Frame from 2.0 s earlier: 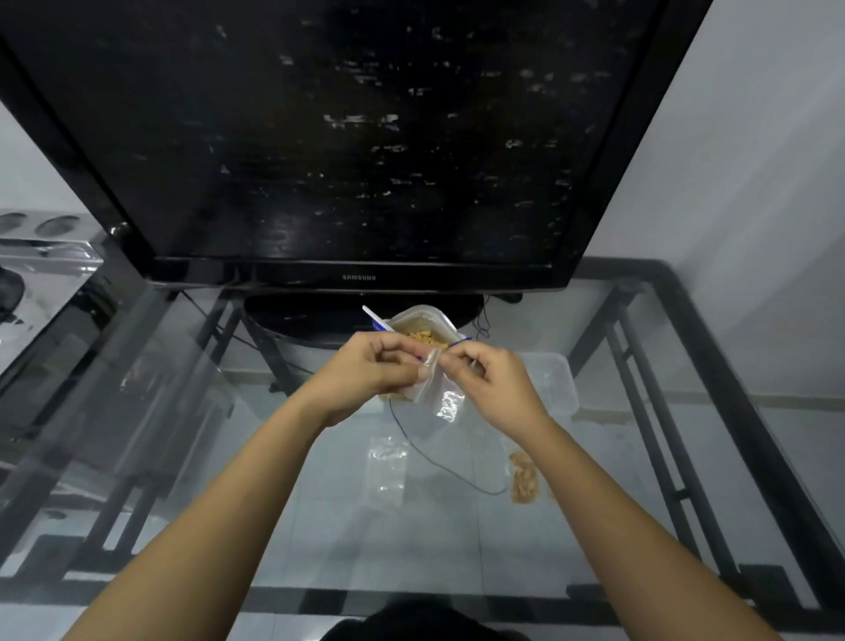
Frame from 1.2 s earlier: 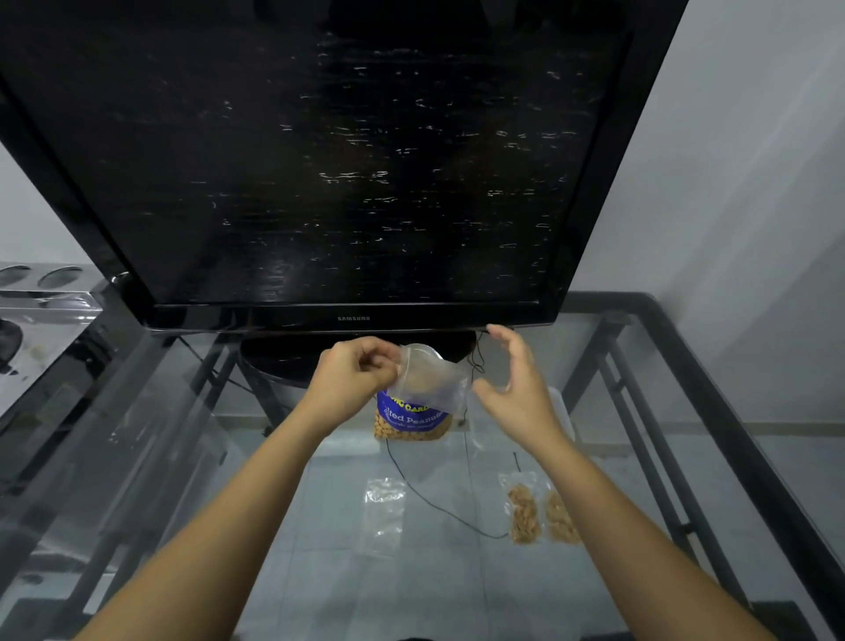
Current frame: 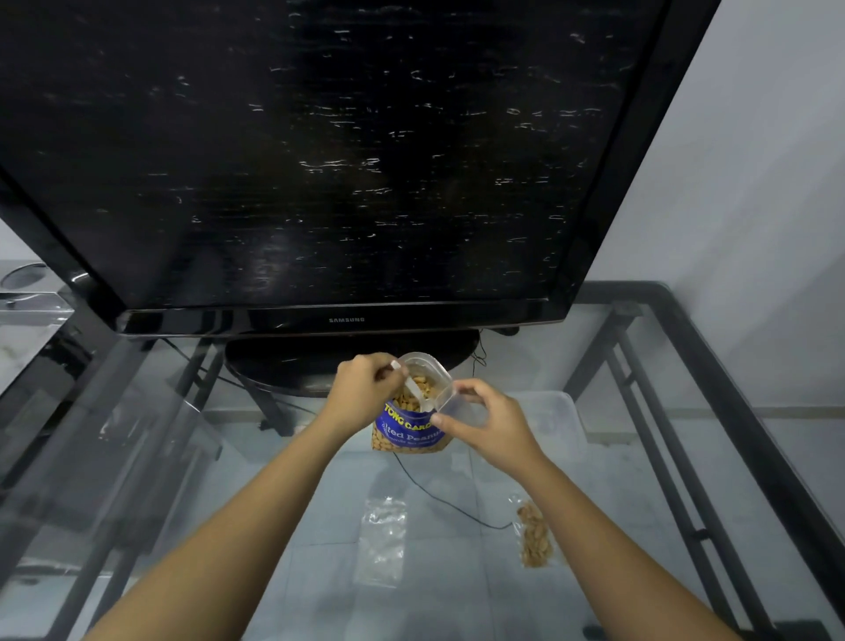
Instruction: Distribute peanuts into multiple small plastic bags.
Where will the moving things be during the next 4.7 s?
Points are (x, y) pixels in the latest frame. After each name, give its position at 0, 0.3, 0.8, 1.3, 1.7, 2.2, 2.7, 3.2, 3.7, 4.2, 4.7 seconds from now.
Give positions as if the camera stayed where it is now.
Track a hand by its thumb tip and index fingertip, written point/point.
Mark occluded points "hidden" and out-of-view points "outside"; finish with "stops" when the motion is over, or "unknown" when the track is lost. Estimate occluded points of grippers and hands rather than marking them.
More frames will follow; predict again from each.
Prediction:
white plastic spoon: (409, 383) (393, 383) (387, 390) (404, 384) (369, 371) (385, 337) (395, 351) (410, 381) (376, 376) (383, 336) (388, 302)
small clear zip bag: (462, 403) (466, 399) (466, 400) (469, 395) (460, 385) (436, 374) (467, 368) (470, 383) (467, 382) (441, 374) (437, 385)
left hand: (402, 363)/(404, 369) (389, 352)/(389, 359) (366, 364)/(374, 373) (373, 366)/(382, 368) (336, 352)/(345, 356) (363, 308)/(373, 314) (382, 330)/(388, 339) (380, 360)/(391, 365) (340, 356)/(350, 360) (358, 302)/(368, 310) (364, 264)/(370, 276)
right hand: (434, 415)/(449, 388) (437, 411)/(453, 384) (440, 407)/(456, 383) (444, 405)/(457, 380) (435, 404)/(454, 368) (413, 383)/(430, 359) (443, 375)/(464, 354) (447, 388)/(461, 366) (445, 395)/(462, 363) (415, 384)/(433, 357) (439, 370)/(442, 356)

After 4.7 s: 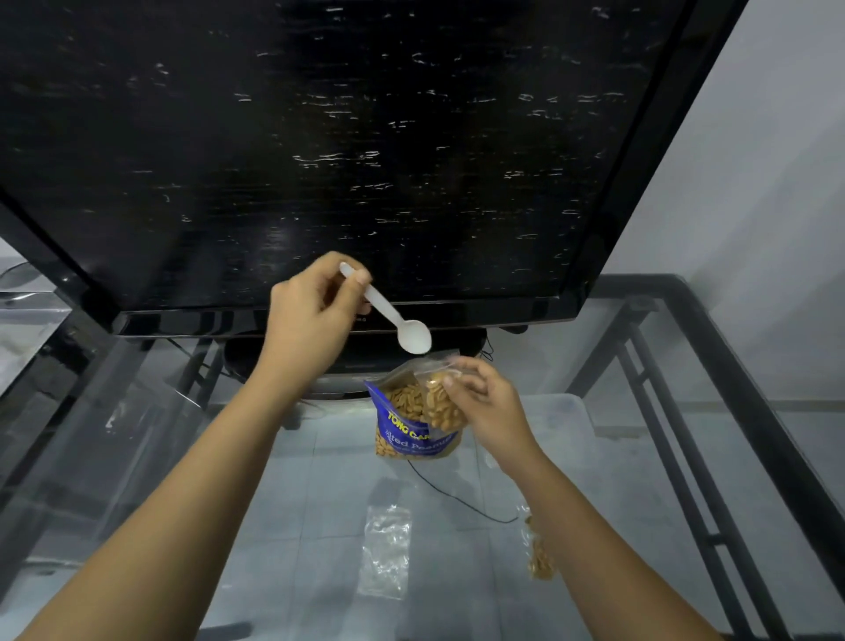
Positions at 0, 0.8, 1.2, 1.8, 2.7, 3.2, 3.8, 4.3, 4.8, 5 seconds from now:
white plastic spoon: (388, 309) (388, 393) stops
small clear zip bag: (441, 397) (502, 484) (518, 544) (513, 544) stops
small clear zip bag: (385, 549) (385, 549) (385, 549) (385, 549) (387, 542) (404, 529) (401, 533) (412, 526) (462, 536) (459, 522)
small clear zip bag: hidden hidden hidden hidden (386, 550) (403, 535) (402, 539) (390, 526) (374, 551) (374, 551)
left hand: (361, 270)/(368, 283) (492, 498)/(492, 492) (503, 552)/(498, 562) (378, 519)/(363, 513) (374, 514)/(374, 511) (391, 518)/(389, 514) (381, 516)/(381, 491) (374, 501)/(379, 504) (365, 512)/(354, 500) (373, 475)/(368, 471)
right hand: (444, 379)/(447, 363) (509, 453)/(507, 452) (531, 503)/(531, 508) (441, 515)/(438, 497) (403, 517)/(415, 490) (403, 513)/(428, 490) (419, 512)/(420, 497) (424, 514)/(429, 504) (471, 493)/(467, 484) (461, 480)/(469, 453)

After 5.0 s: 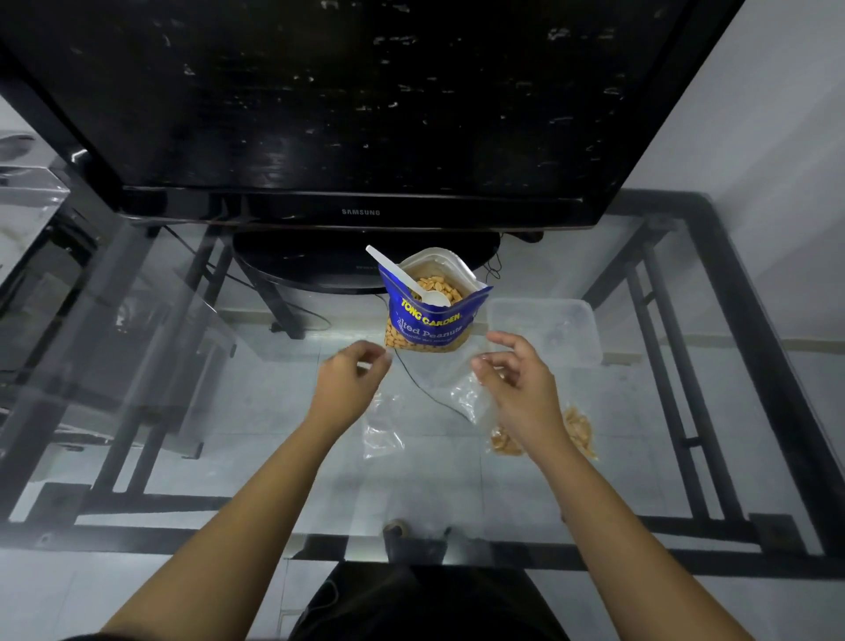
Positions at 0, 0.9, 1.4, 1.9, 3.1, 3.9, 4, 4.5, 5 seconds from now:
white plastic spoon: (407, 279) (407, 279) (407, 279) (407, 279) (428, 262) (419, 279) (420, 279) (395, 260) (428, 206)
small clear zip bag: (470, 390) (467, 276) (467, 278) (465, 295) (488, 301) (489, 304) (489, 303) (489, 284) (460, 262)
left hand: (387, 355)/(381, 353) (417, 263)/(421, 266) (413, 271)/(425, 275) (428, 290)/(438, 290) (419, 241)/(415, 245) (393, 243)/(397, 260) (392, 241)/(397, 259) (349, 226)/(357, 235) (406, 159)/(410, 173)
right hand: (473, 357)/(483, 333) (503, 282)/(504, 249) (506, 281)/(518, 242) (436, 332)/(460, 252) (460, 311)/(475, 282) (460, 315)/(475, 287) (460, 315)/(474, 286) (460, 298)/(481, 263) (429, 268)/(449, 239)

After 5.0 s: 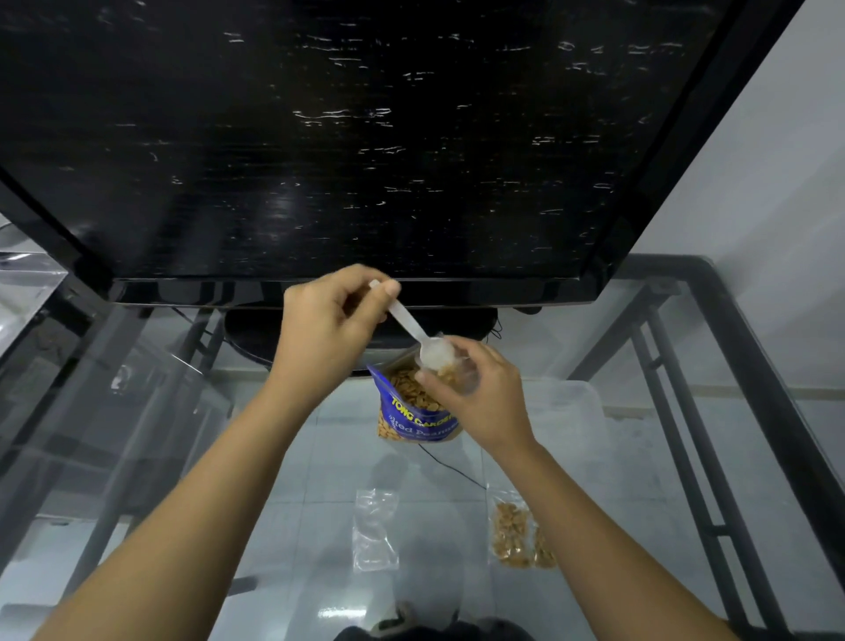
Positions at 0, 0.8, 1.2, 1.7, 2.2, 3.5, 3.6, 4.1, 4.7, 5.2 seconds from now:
white plastic spoon: (412, 325) (410, 358) (412, 366) (409, 372) (416, 375) (384, 330) (392, 328) (413, 319) (405, 363) (377, 386)
small clear zip bag: (450, 370) (479, 395) (482, 398) (485, 400) (487, 402) (458, 375) (455, 374) (452, 371) (482, 396) (484, 467)
left hand: (388, 278)/(392, 290) (400, 321)/(397, 325) (394, 333)/(395, 343) (380, 340)/(384, 351) (382, 340)/(390, 355) (347, 290)/(357, 303) (358, 285)/(368, 297) (400, 266)/(404, 277) (382, 315)/(387, 323) (423, 428)/(426, 430)
right hand: (418, 374)/(439, 339) (451, 398)/(469, 366) (455, 403)/(471, 370) (460, 406)/(472, 373) (463, 408)/(473, 374) (430, 389)/(451, 350) (428, 385)/(448, 349) (426, 370)/(441, 341) (493, 382)/(493, 373) (495, 444)/(499, 437)

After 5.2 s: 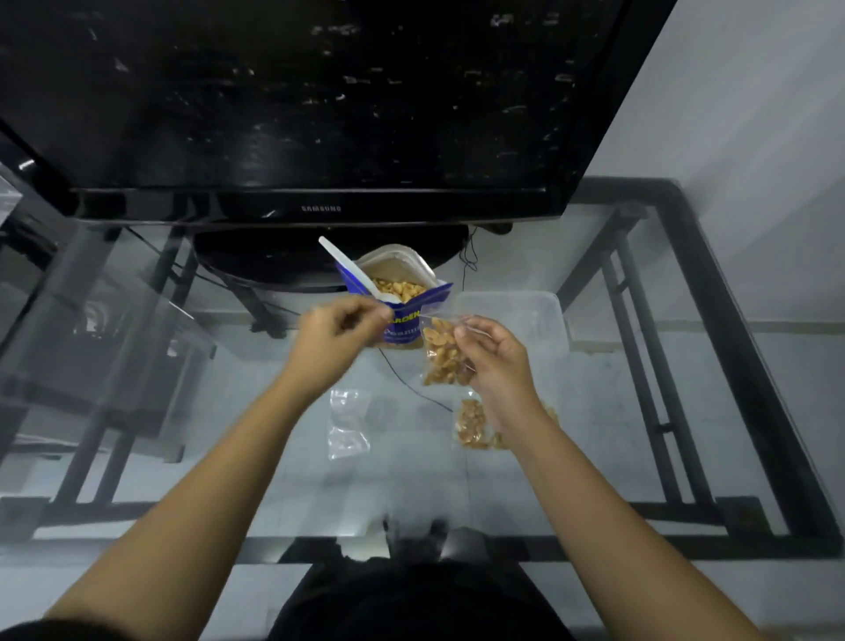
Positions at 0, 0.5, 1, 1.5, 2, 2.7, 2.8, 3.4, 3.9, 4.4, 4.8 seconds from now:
white plastic spoon: (357, 271) (357, 271) (357, 271) (357, 271) (357, 271) (357, 271) (357, 271) (357, 271) (357, 271) (356, 263) (369, 242)
small clear zip bag: (445, 350) (438, 409) stops
small clear zip bag: (349, 423) (349, 423) (348, 409) (352, 426) (383, 344) (425, 272) (420, 266) (432, 271) (432, 281) (455, 288) (443, 295)
left hand: (387, 313)/(389, 315) (427, 422)/(426, 427) (357, 403)/(354, 413) (341, 399)/(335, 396) (346, 316)/(347, 319) (381, 258)/(387, 254) (380, 253)/(387, 249) (386, 261)/(396, 254) (400, 267)/(390, 238) (335, 221)/(325, 223) (356, 221)/(359, 229)
right hand: (455, 329)/(459, 322) (454, 378)/(453, 381) (429, 407)/(428, 393) (361, 400)/(362, 391) (389, 328)/(394, 319) (455, 246)/(465, 221) (451, 255)/(465, 219) (466, 275)/(485, 218) (406, 309)/(424, 239) (421, 303)/(439, 262) (414, 308)/(428, 278)

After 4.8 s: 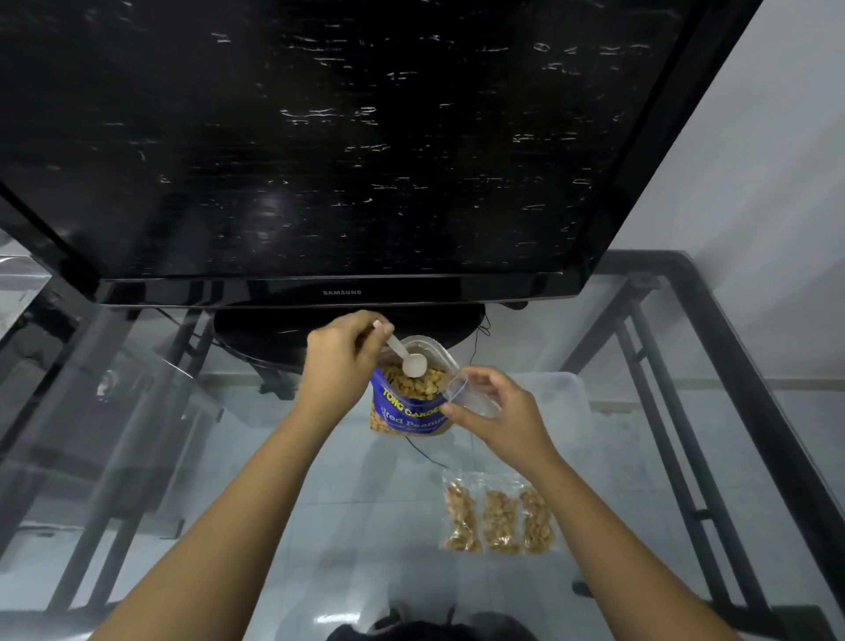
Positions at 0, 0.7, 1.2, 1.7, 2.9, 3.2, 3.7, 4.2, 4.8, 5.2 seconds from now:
white plastic spoon: (399, 348) (400, 374) (402, 365) (374, 349) (405, 356) (407, 360) (406, 364) (400, 360) (364, 324) (399, 310)
small clear zip bag: (471, 394) (473, 395) (475, 398) (470, 377) (479, 369) (483, 374) (482, 373) (488, 378) (451, 364) (438, 357)
left hand: (384, 323)/(386, 329) (377, 350)/(384, 356) (366, 340)/(376, 346) (331, 320)/(339, 329) (384, 334)/(394, 342) (382, 340)/(396, 347) (377, 337)/(389, 344) (359, 333)/(369, 339) (319, 294)/(327, 299) (376, 267)/(385, 278)
right hand: (442, 410)/(456, 376) (445, 411)/(456, 377) (447, 414)/(458, 377) (441, 393)/(460, 352) (449, 369)/(469, 347) (449, 374)/(468, 349) (451, 376)/(469, 351) (461, 383)/(481, 354) (430, 380)/(446, 345) (409, 370)/(429, 337)

